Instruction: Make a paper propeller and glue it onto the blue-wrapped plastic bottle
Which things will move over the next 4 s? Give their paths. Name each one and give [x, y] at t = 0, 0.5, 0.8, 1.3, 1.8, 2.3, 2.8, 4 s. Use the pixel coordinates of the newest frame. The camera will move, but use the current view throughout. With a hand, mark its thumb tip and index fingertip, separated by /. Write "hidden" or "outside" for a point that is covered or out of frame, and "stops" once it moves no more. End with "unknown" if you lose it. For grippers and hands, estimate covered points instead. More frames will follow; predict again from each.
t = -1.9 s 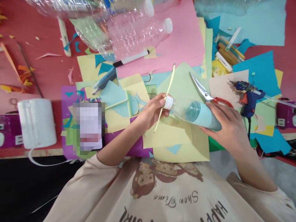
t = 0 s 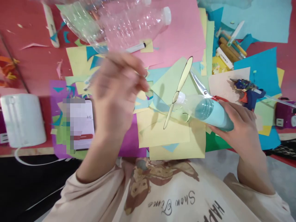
blue-wrapped plastic bottle: [207, 111] [202, 115] [199, 113] [196, 112] [195, 109] [192, 112] [198, 109] [199, 110]
green paper propeller: [176, 97] [170, 98] [169, 96] [165, 97] [163, 95] [158, 102] [161, 98] [163, 104]
left hand: [146, 75]/[151, 68] [159, 105]/[163, 95] [154, 104]/[157, 92] [157, 117]/[166, 90] [160, 116]/[167, 91] [165, 109]/[160, 87] [162, 118]/[160, 84] [166, 102]/[169, 102]
right hand: [210, 121]/[218, 102] [206, 124]/[212, 107] [203, 125]/[210, 109] [203, 122]/[209, 105] [200, 118]/[207, 102] [196, 126]/[204, 100] [203, 119]/[203, 97] [205, 117]/[206, 102]

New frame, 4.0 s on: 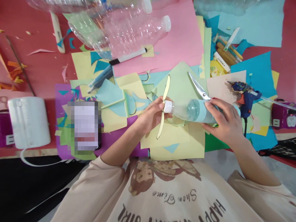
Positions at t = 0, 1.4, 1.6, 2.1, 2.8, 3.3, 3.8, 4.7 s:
green paper propeller: [164, 106] [163, 105] [163, 106] [163, 103] [164, 102] [163, 108] [163, 110] [163, 113]

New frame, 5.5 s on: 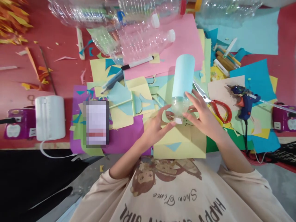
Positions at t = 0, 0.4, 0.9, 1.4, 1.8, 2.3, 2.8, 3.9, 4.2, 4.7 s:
blue-wrapped plastic bottle: [183, 85] [180, 86] [180, 86] [180, 86] [180, 70] [183, 42] stops
green paper propeller: [178, 124] [176, 124] [176, 124] [176, 124] [179, 109] [193, 79] stops
light blue paper cutout: [121, 97] [120, 95] [119, 94] [133, 96] [139, 95] [157, 102] [158, 107] [168, 119] [175, 133] [172, 122]
rolled green paper stick: [132, 103] [132, 100] [131, 96] [147, 101] [148, 97] [173, 106] [168, 118] [187, 103] stops
rolled green paper stick: [120, 104] [120, 104] [119, 102] [131, 98] [130, 100] [131, 104] [137, 104] [130, 108] [138, 104] [138, 104]
left hand: [176, 123]/[173, 107] [143, 109]/[144, 103] [139, 109]/[137, 108] [143, 104]/[144, 106] [146, 101]/[146, 104] [171, 117]/[172, 115] [137, 106]/[137, 102] [156, 108]/[158, 109] [175, 122]/[177, 119] [170, 113]/[165, 120]
right hand: [183, 114]/[184, 93] [184, 127]/[181, 113] [184, 130]/[180, 121] [183, 129]/[180, 120] [188, 110]/[182, 110] [197, 79]/[195, 77] [176, 118]/[167, 114] [187, 122]/[184, 114] [181, 129]/[183, 134] [218, 113]/[217, 110]

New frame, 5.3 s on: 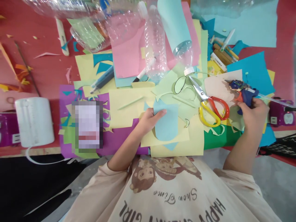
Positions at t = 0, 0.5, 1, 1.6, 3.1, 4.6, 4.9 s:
dark blue hot glue gun: [246, 94] [268, 91] [227, 112] [197, 117] [195, 117] [200, 115] [201, 114]
right hand: [236, 103]/[241, 99] [253, 105]/[255, 101] [216, 121]/[214, 118] [187, 124]/[185, 128] [184, 123]/[187, 132] [188, 120]/[191, 129] [189, 120]/[192, 129]

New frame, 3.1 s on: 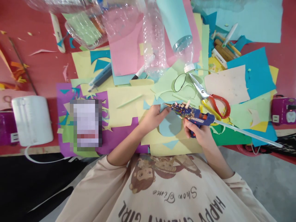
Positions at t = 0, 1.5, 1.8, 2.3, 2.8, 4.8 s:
light blue paper cutout: [170, 121] [169, 118] [169, 117] [169, 117] [169, 116] [166, 111]
dark blue hot glue gun: [195, 115] [200, 113] [201, 113] [203, 113] [204, 112] [228, 100]
left hand: [170, 108]/[163, 115] [171, 106]/[167, 112] [170, 105]/[165, 112] [170, 105]/[169, 110] [169, 104]/[173, 104] [163, 101]/[159, 110]
right hand: [184, 122]/[187, 131] [189, 119]/[191, 127] [190, 119]/[192, 127] [191, 119]/[193, 127] [192, 119]/[195, 128] [229, 106]/[228, 101]

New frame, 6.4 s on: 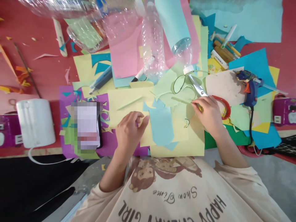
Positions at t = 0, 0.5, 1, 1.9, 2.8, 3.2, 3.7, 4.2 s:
light blue paper cutout: [161, 126] [168, 129] stops
rolled green paper stick: [183, 101] [177, 109] [167, 116] [166, 109] stops
left hand: [148, 117]/[144, 121] [167, 132]/[168, 126] [157, 118]/[158, 119] [153, 111]/[154, 112] stops
right hand: [194, 104]/[191, 106] [189, 114]/[187, 113] [182, 117]/[179, 117] [181, 110]/[178, 112] [182, 111]/[178, 115] [181, 111]/[177, 114] stops

